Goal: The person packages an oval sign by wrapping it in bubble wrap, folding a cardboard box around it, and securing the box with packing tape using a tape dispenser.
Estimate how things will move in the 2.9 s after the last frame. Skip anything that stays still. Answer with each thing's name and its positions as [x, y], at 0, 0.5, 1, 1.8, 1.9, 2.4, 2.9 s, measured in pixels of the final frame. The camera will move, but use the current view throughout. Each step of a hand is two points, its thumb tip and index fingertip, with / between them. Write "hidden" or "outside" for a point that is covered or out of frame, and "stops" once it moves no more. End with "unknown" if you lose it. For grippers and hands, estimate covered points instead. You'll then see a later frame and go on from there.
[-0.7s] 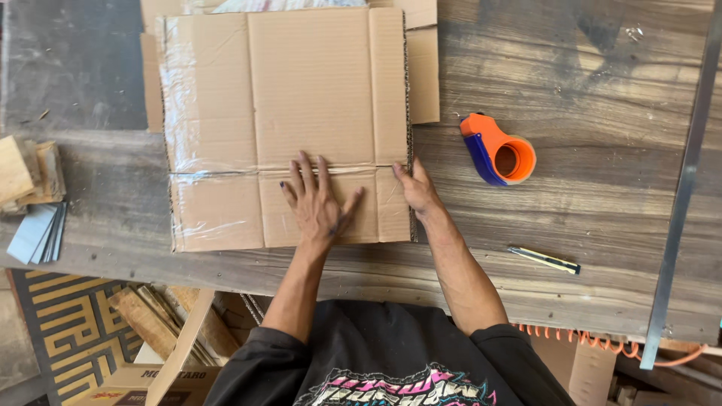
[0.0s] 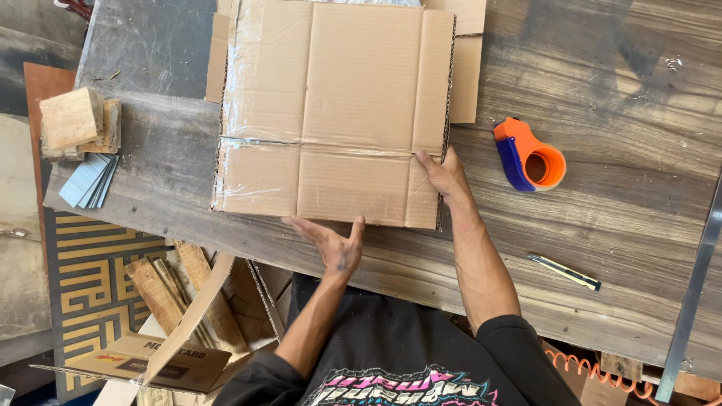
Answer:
taped brown cardboard box: [335, 113] [312, 115] [315, 77] [317, 22] [320, 25] [337, 42] [337, 42]
orange and blue tape dispenser: [528, 157] [528, 157] [528, 157] [528, 157] [528, 157] [515, 210] [499, 215]
left hand: [362, 219]/[292, 212] [336, 200]/[271, 206] [299, 156]/[236, 130] [359, 146]/[334, 112] [378, 160]/[354, 123] [458, 227]/[489, 177] [465, 199]/[457, 198]
right hand: [417, 150]/[431, 146] [393, 170]/[399, 171] [343, 194]/[362, 181] [443, 170]/[470, 148] [472, 190]/[506, 167] [482, 235]/[497, 222] [476, 227]/[489, 201]

